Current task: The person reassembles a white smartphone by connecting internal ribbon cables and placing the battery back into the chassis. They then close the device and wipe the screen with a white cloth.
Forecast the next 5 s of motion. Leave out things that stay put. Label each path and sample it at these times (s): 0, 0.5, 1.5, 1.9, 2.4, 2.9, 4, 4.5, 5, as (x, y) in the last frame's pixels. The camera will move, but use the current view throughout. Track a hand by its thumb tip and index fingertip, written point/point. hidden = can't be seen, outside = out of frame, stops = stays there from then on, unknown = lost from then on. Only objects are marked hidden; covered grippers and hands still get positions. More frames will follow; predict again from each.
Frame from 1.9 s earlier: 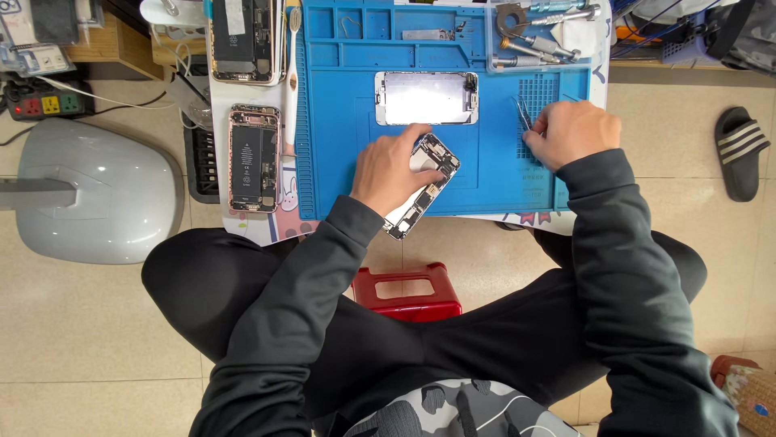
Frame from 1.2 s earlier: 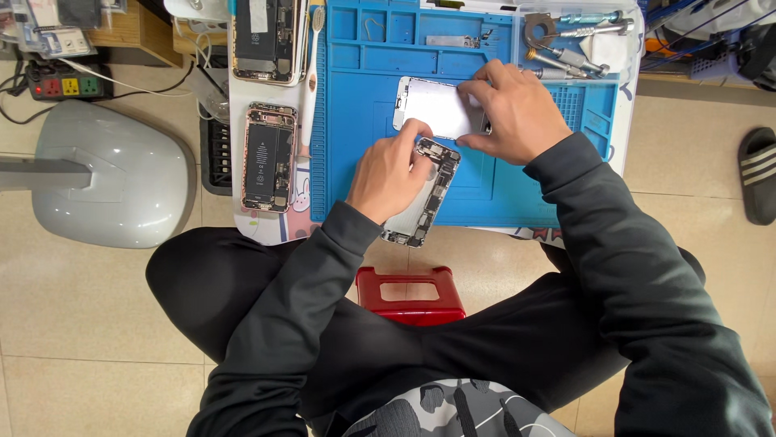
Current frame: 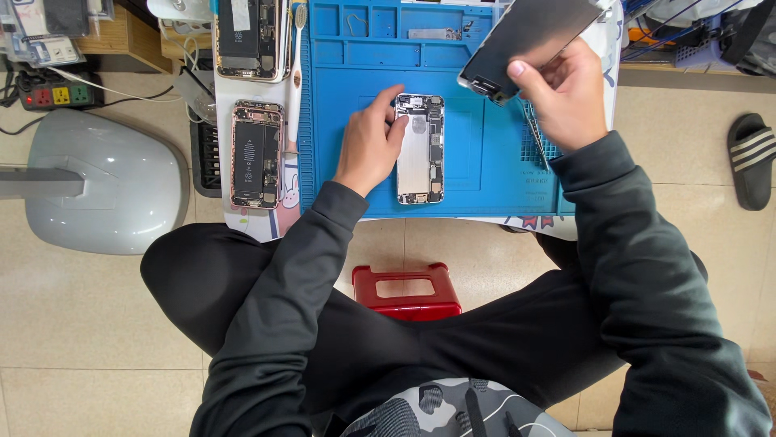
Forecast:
white-framed phone screen assembly: (531, 39) (464, 69) (415, 57) (409, 54) (435, 63) (436, 74) stops
left hand: (405, 118)/(400, 85) (420, 109)/(417, 67) (415, 97)/(412, 106) (411, 92)/(402, 108) (410, 96)/(405, 101) (411, 97)/(411, 91) stops
right hand: (512, 65)/(522, 56) (454, 85)/(458, 84) (443, 114)/(442, 101) (442, 108)/(443, 110) (439, 113)/(435, 117) (440, 111)/(435, 111) (437, 113)/(457, 102) (450, 106)/(457, 119) (440, 108)/(457, 119)

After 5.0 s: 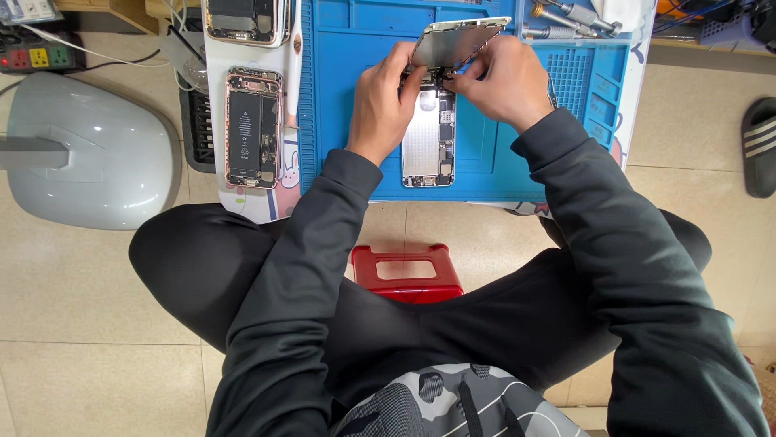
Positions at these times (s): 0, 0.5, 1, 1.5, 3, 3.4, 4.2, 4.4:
right hand: (451, 81)/(469, 94) (456, 79)/(465, 82) (448, 82)/(467, 79) (451, 83)/(474, 86) (453, 80)/(470, 85) (448, 83)/(468, 87) (453, 91)/(468, 82) (451, 81)/(461, 79)

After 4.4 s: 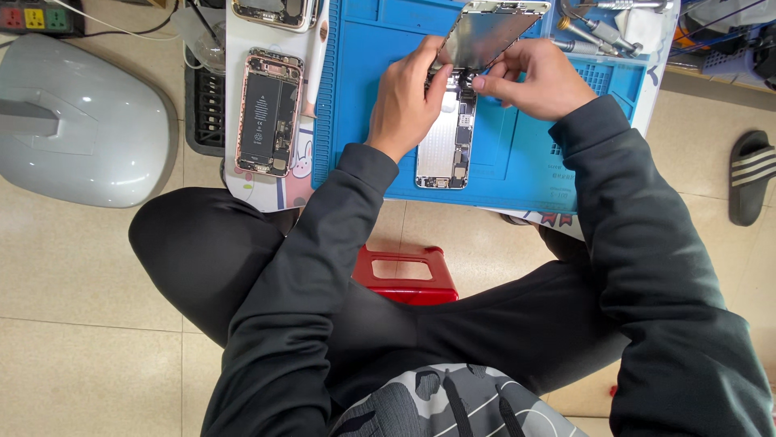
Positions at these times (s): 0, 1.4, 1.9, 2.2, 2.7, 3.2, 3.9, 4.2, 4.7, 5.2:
left hand: (449, 66)/(449, 53) (449, 65)/(451, 53) (449, 66)/(449, 57) (448, 66)/(447, 52) (458, 77)/(448, 43) (452, 78)/(447, 34) stops

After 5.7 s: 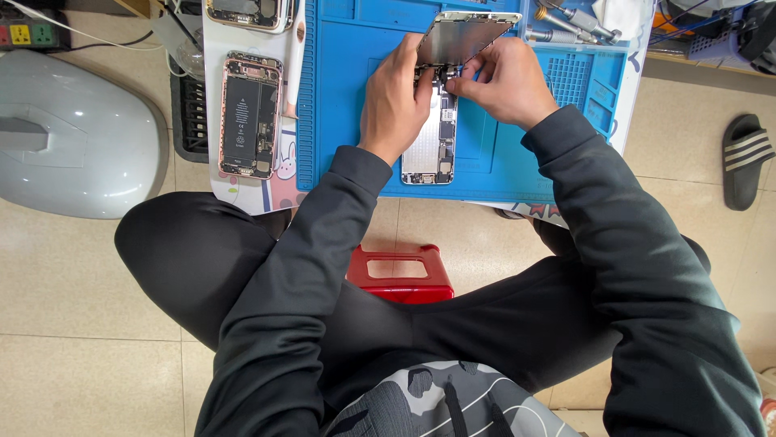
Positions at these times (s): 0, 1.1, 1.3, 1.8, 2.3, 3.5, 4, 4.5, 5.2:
white-framed phone screen assembly: (463, 38) (464, 36) (464, 36) (464, 39) (466, 44) (465, 57) (465, 62) (464, 54) (463, 62)
left hand: (431, 68)/(427, 29) (443, 77)/(426, 38) (444, 77)/(426, 34) (435, 69)/(428, 40) (432, 70)/(432, 52) (432, 65)/(434, 68) (434, 64)/(436, 66) (433, 65)/(434, 52) (433, 64)/(435, 65)
right hand: (447, 83)/(466, 91) (452, 86)/(473, 89) (451, 87)/(474, 90) (457, 87)/(479, 79) (454, 87)/(468, 86) (452, 82)/(457, 65) (465, 73)/(454, 70) (473, 75)/(462, 65) (455, 80)/(464, 67)

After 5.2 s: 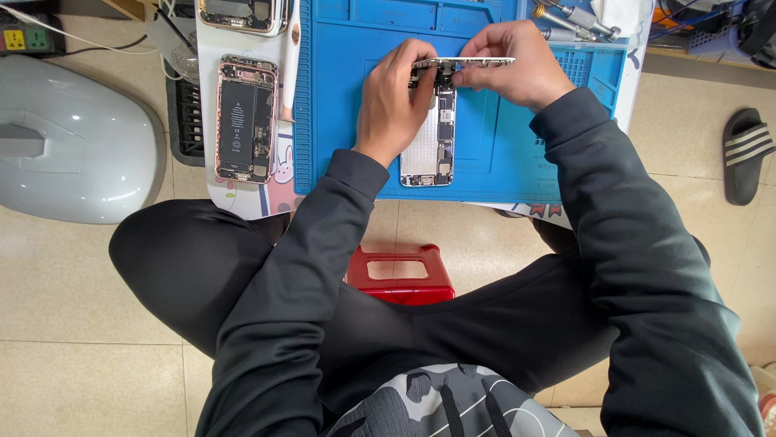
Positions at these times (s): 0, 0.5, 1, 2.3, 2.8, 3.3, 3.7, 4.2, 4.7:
white-framed phone screen assembly: (461, 62) (461, 60) (460, 60) (460, 54) (462, 56) (463, 58) (461, 60) (461, 66) (460, 78)
left hand: (430, 65)/(433, 66) (443, 76)/(433, 59) (442, 79)/(435, 51) (446, 75)/(431, 47) (443, 76)/(432, 48) (442, 74)/(434, 49) (442, 71)/(434, 51) (435, 71)/(435, 64) (428, 75)/(437, 69)
right hand: (453, 80)/(462, 67) (454, 90)/(463, 68) (454, 82)/(463, 72) (461, 76)/(477, 78) (459, 78)/(466, 71) (461, 77)/(461, 69) (464, 76)/(461, 73) (475, 77)/(470, 65) outside

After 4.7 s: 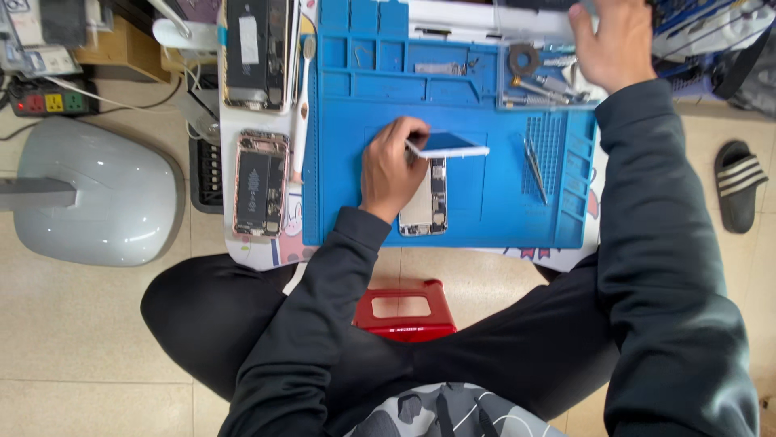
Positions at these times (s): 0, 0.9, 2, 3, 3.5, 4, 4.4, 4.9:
white-framed phone screen assembly: (446, 144) (442, 153) (444, 119) (445, 125) (445, 140) (446, 143) stops
black phone battery: hidden (533, 3) (576, 81) (414, 191) stops
left hand: (418, 141)/(425, 138) (408, 149)/(425, 138) (419, 136)/(422, 123) (411, 135)/(414, 135) (402, 142)/(428, 136) stops
right hand: (574, 7)/outside (554, 13)/outside (584, 60)/(604, 42) (424, 170)/(421, 152) (420, 179)/(418, 146) (416, 182)/(425, 146) (421, 186)/(426, 160) (432, 189)/(432, 166)

